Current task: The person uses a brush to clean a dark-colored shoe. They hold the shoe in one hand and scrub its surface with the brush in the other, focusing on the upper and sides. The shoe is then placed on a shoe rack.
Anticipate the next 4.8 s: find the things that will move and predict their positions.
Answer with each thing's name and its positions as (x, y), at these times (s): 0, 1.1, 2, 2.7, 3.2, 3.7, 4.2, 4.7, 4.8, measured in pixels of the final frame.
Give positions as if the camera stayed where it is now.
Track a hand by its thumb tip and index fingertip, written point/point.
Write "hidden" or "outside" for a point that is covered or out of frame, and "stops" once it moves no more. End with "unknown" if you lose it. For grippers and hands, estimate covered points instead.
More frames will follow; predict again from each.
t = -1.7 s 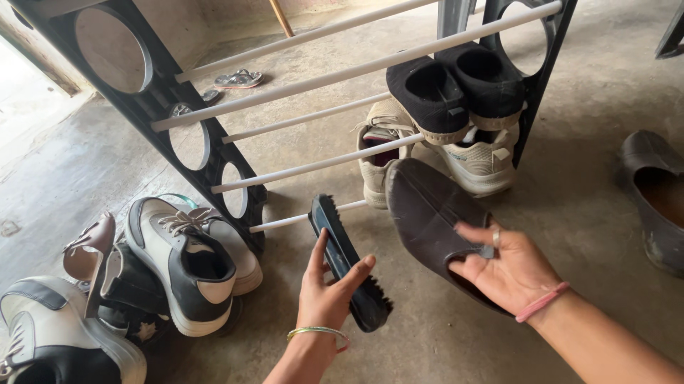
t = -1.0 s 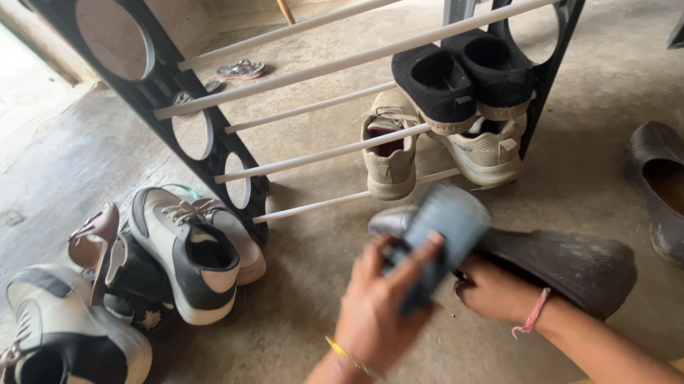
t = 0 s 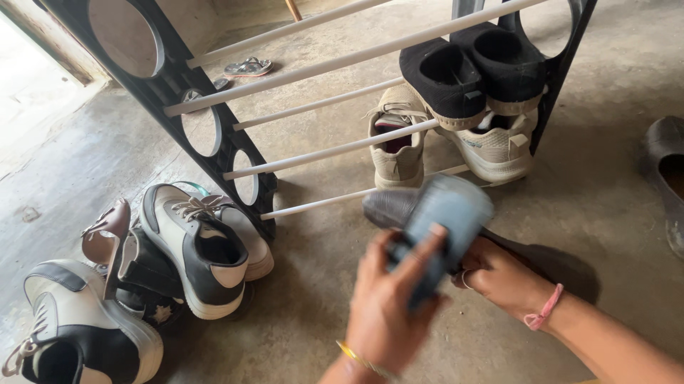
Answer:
black shoe brush: (436, 237) (382, 209) (402, 225) (382, 225) (386, 230) (388, 254) (416, 265) (414, 256) (427, 253)
dark brown loafer: (497, 247) (473, 271) (469, 263) (460, 262) (463, 268) (449, 231) (460, 230) (467, 230) (479, 237)
left hand: (440, 307)/(436, 234) (394, 270)/(386, 206) (418, 287)/(408, 220) (396, 282)/(385, 215) (409, 287)/(388, 219) (426, 282)/(370, 220) (465, 301)/(399, 221) (453, 296)/(393, 219) (462, 298)/(407, 217)
right hand: (455, 280)/(436, 251) (467, 289)/(432, 242) (471, 285)/(431, 233) (464, 278)/(424, 225) (448, 246)/(419, 226) (528, 165)/(438, 189) (542, 175)/(451, 194) (539, 166)/(449, 189) (550, 167)/(457, 188)

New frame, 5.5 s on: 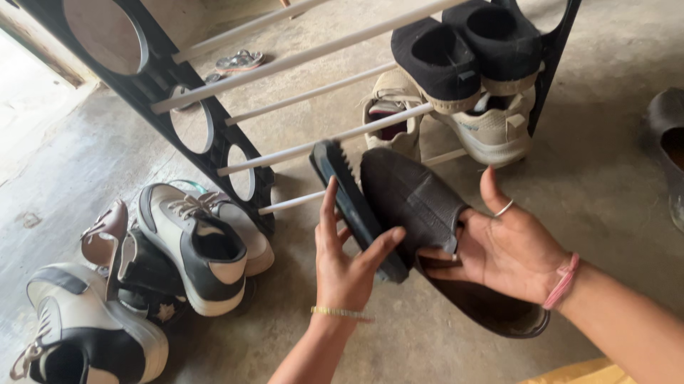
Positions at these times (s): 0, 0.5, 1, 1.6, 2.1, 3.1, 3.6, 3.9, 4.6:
black shoe brush: (357, 211) (358, 208) (354, 214) (375, 279) (384, 305) (302, 302) (222, 284) (213, 255) (256, 224)
dark brown loafer: (449, 243) (450, 246) (443, 254) (454, 273) (458, 278) (477, 311) (393, 180) (350, 135) (334, 115)
left hand: (406, 239)/(337, 180) (390, 259)/(363, 190) (387, 261)/(354, 195) (403, 283)/(361, 239) (410, 312)/(366, 263) (282, 296)/(309, 266) (181, 270)/(240, 266) (174, 244)/(234, 246) (229, 209)/(269, 217)
right hand: (492, 173)/(412, 208) (511, 162)/(410, 210) (492, 174)/(401, 220) (447, 218)/(427, 239) (485, 284)/(510, 268) (529, 253)/(522, 267) (465, 143)/(459, 169) (389, 111)/(397, 134) (360, 91)/(371, 112)

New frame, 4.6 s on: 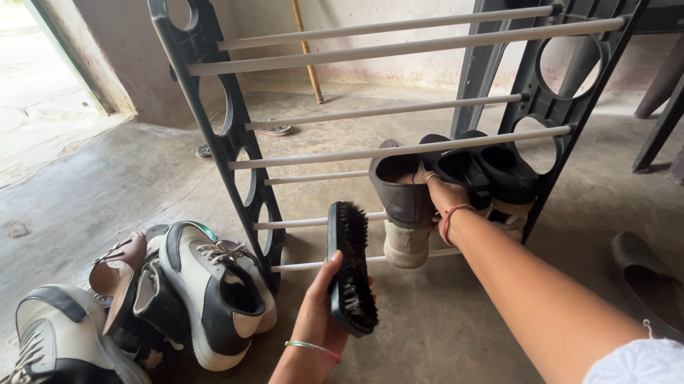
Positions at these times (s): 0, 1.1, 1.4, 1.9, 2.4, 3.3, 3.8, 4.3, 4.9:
black shoe brush: (349, 268) (380, 291) (426, 301) (587, 298) (507, 340) (397, 338) (410, 324) (428, 325) (417, 267)
dark brown loafer: (400, 186) (423, 177) (481, 185) stops
dark brown loafer: (648, 283) (648, 283) (648, 283) (664, 288) (611, 347) (484, 333) (486, 313) (516, 329) (534, 310)
left hand: (335, 252)/(356, 263) (372, 278)/(383, 268) (421, 286)/(425, 277) (607, 277)/(575, 259) (517, 323)/(500, 307) (408, 320)/(393, 305) (425, 315)/(403, 298) (449, 328)/(421, 295) (436, 307)/(426, 265)
right hand: (425, 172)/(426, 189) (428, 219)/(427, 180) (521, 258)/(522, 235) (628, 332)/(663, 312) (539, 347)/(546, 340) (536, 358)/(551, 360) (486, 290)/(473, 304) (505, 271)/(465, 303) (573, 254)/(469, 272)

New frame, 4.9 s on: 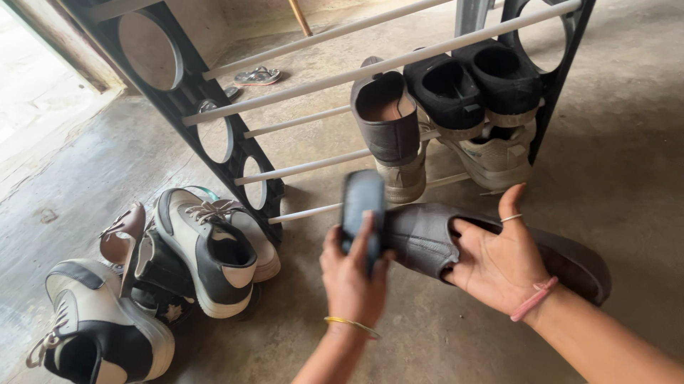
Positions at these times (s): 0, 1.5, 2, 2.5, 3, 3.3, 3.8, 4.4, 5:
black shoe brush: (362, 219) (378, 225) (364, 253) (371, 243) (361, 226) (447, 232) (432, 237) (387, 216) (366, 215)
dark brown loafer: (486, 250) (506, 236) (518, 245) (513, 247) (500, 237) (507, 241) (482, 248) (473, 242) (469, 240)
left hand: (388, 258)/(370, 216) (395, 267)/(388, 219) (378, 262)/(368, 226) (386, 265)/(381, 229) (379, 255)/(373, 218) (432, 287)/(440, 243) (424, 292)/(431, 246) (399, 258)/(395, 212) (392, 257)/(375, 205)
right hand: (522, 179)/(418, 216) (547, 168)/(439, 199) (436, 272)/(446, 239) (453, 285)/(442, 246) (448, 271)/(436, 232) (450, 270)/(440, 237) (472, 260)/(443, 215) (525, 165)/(432, 197) (541, 163)/(433, 201)

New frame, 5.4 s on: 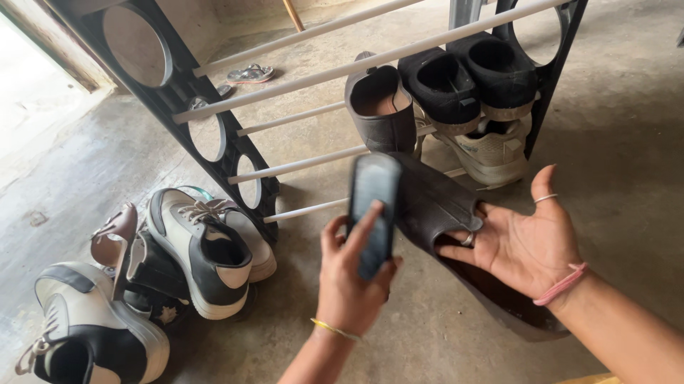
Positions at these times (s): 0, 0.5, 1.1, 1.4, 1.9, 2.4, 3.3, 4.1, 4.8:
black shoe brush: (373, 215) (378, 220) (389, 248) (366, 214) (357, 208) (346, 212) (404, 219) (406, 238) (409, 223)
dark brown loafer: (470, 241) (464, 239) (461, 241) (456, 246) (450, 248) (449, 250) (459, 248) (453, 248) (463, 245)
left hand: (398, 267)/(379, 206) (412, 253)/(371, 195) (428, 274)/(381, 212) (398, 239)/(351, 190) (397, 238)/(347, 188) (386, 242)/(336, 190) (416, 270)/(402, 211) (419, 292)/(406, 230) (429, 271)/(406, 214)
right hand: (554, 160)/(442, 198) (551, 168)/(450, 208) (541, 168)/(440, 206) (533, 174)/(433, 214) (518, 177)/(420, 216) (502, 175)/(415, 211) (511, 173)/(422, 200) (499, 174)/(418, 196) (510, 175)/(430, 198)

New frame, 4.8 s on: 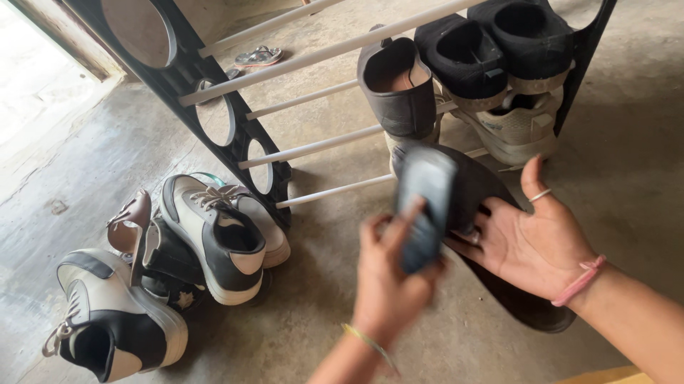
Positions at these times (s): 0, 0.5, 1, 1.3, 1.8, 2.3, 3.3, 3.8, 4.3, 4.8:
black shoe brush: (422, 209) (406, 212) (396, 205) (421, 235) (433, 233) (430, 228) (427, 226) (407, 222) (397, 222) (398, 225)
dark brown loafer: (483, 233) (474, 230) (470, 233) (472, 230) (474, 231) (470, 217) (470, 230) (471, 231) (508, 231) (508, 236)
left hand: (445, 262)/(419, 199) (427, 261)/(400, 197) (417, 254)/(391, 193) (443, 288)/(421, 218) (438, 286)/(433, 219) (447, 283)/(431, 216) (438, 281)/(429, 213) (422, 275)/(410, 211) (413, 274)/(403, 213) (408, 273)/(405, 221)
right hand: (538, 153)/(445, 182) (530, 156)/(438, 187) (527, 157)/(434, 192) (523, 149)/(436, 188) (519, 155)/(439, 192) (515, 150)/(451, 190) (508, 160)/(439, 196) (506, 155)/(431, 199) (448, 276)/(445, 232) (432, 286)/(423, 244)

